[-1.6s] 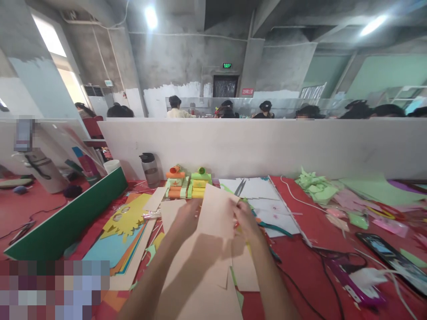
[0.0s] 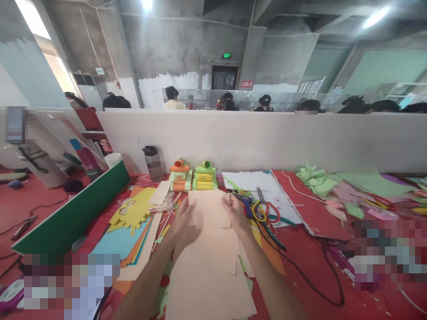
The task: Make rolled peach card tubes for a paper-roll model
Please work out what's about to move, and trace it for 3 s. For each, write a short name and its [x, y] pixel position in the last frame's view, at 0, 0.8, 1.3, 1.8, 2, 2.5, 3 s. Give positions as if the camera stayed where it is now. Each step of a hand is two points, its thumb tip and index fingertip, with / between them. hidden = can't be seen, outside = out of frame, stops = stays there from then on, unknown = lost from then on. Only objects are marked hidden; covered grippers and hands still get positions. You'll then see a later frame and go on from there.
peach card piece (rolled into a tube): [209, 209] [206, 213] [245, 196] [225, 211] [224, 213] [214, 214] [213, 214]
right hand: [221, 199]/[221, 198] [209, 208]/[208, 203] [244, 192]/[241, 193] [236, 197]/[234, 193] [228, 202]/[226, 199] [222, 205]/[222, 200] [218, 206]/[218, 200]

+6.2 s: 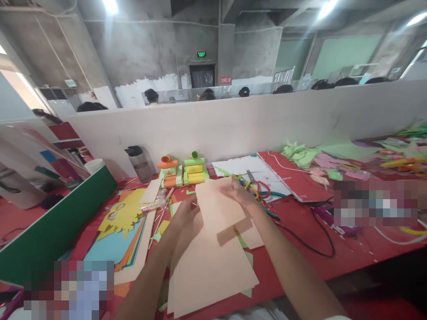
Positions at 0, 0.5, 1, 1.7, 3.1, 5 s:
peach card piece (rolled into a tube): [219, 204] [211, 202] [200, 199] stops
left hand: [204, 207]/[204, 202] [186, 189]/[192, 189] unknown
right hand: [220, 190]/[218, 187] [214, 192]/[212, 186] [210, 188]/[210, 183] [206, 194]/[207, 187] [208, 191]/[205, 190] [205, 193]/[206, 193]

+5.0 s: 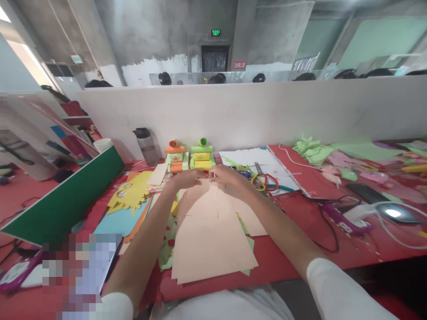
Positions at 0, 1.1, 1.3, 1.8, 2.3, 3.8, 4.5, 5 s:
peach card piece (rolled into a tube): [206, 188] [204, 172] [203, 171] [203, 166] [202, 163] [206, 163] [202, 165] [201, 166]
right hand: [211, 180]/[212, 181] [218, 167]/[206, 164] [214, 167]/[204, 160] [214, 160]/[206, 152] [210, 165]/[206, 161] [216, 163]/[212, 158] [213, 160]/[211, 160] [214, 162]/[211, 162]

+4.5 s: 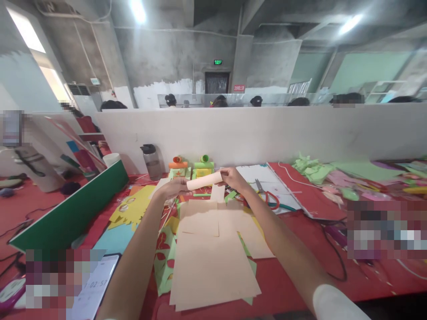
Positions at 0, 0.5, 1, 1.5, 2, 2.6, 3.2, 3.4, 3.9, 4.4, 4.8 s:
peach card piece (rolled into a tube): [204, 181] [203, 182] [208, 176] [215, 174] [214, 174] [215, 174] [214, 176] [213, 176] [206, 183] stops
left hand: [194, 191]/[195, 188] [191, 192]/[195, 188] [196, 181]/[197, 180] [200, 172]/[202, 175] [200, 174]/[202, 174] [200, 171]/[202, 175] [203, 174]/[200, 179] [200, 177]/[197, 180] [196, 190]/[196, 189] [196, 189]/[195, 189] [195, 187]/[195, 185]
right hand: [214, 177]/[213, 176] [215, 178]/[213, 178] [220, 177]/[217, 175] [221, 179]/[219, 177] [220, 179]/[218, 176] [219, 178]/[216, 176] [219, 180]/[216, 178] [219, 179]/[218, 179] [217, 184]/[216, 184] [217, 189]/[214, 186] [217, 184]/[215, 184]

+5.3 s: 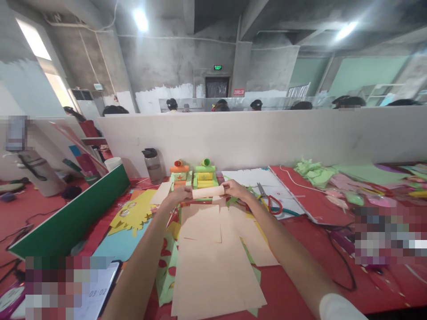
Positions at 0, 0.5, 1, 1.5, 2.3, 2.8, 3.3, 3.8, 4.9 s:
peach card piece (rolled into a tube): [208, 192] [211, 188] [216, 184] [215, 188] [215, 182] [201, 182] [185, 187] [185, 187] [197, 220]
light green pen: [204, 200] [204, 200] [204, 200] [204, 200] [204, 200] [204, 200] [204, 200] [206, 189] [210, 176]
right hand: [220, 194]/[218, 192] [221, 191]/[220, 190] [225, 188]/[222, 187] [225, 188]/[223, 188] [225, 184]/[222, 184] [218, 189]/[217, 188] [207, 201]/[205, 203] [207, 193]/[203, 191] [209, 179]/[210, 182]

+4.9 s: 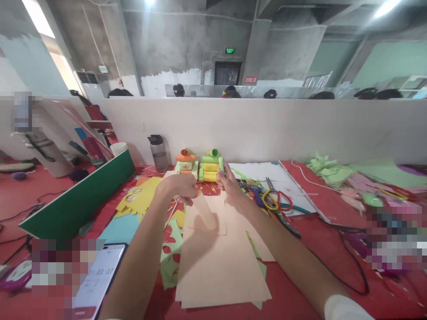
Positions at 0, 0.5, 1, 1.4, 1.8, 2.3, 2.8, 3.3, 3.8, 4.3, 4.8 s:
peach card piece (rolled into a tube): [204, 211] [208, 213] [208, 215] [207, 215] [208, 215] [207, 216] [207, 216] [207, 217] [208, 217] [207, 218] [215, 197]
light green pen: [221, 166] [216, 172] [207, 184] [206, 183] [206, 183] [205, 185] [205, 184] [204, 185] [205, 184] [203, 183] [212, 175]
left hand: [188, 199]/[191, 199] [192, 200]/[194, 199] [193, 201]/[194, 201] [193, 201]/[194, 201] [193, 200]/[193, 200] [193, 201]/[193, 200] [192, 201]/[192, 200] [194, 202]/[193, 200] [193, 202]/[193, 200] [193, 201]/[194, 200] [197, 187]/[198, 190]
right hand: [218, 169]/[218, 172] [211, 175]/[208, 177] [204, 189]/[203, 193] [204, 189]/[204, 192] [204, 187]/[202, 190] [204, 190]/[203, 191] [203, 188]/[202, 191] [203, 191]/[206, 194] [203, 189]/[205, 193] [203, 187]/[201, 189] [206, 179]/[205, 174]

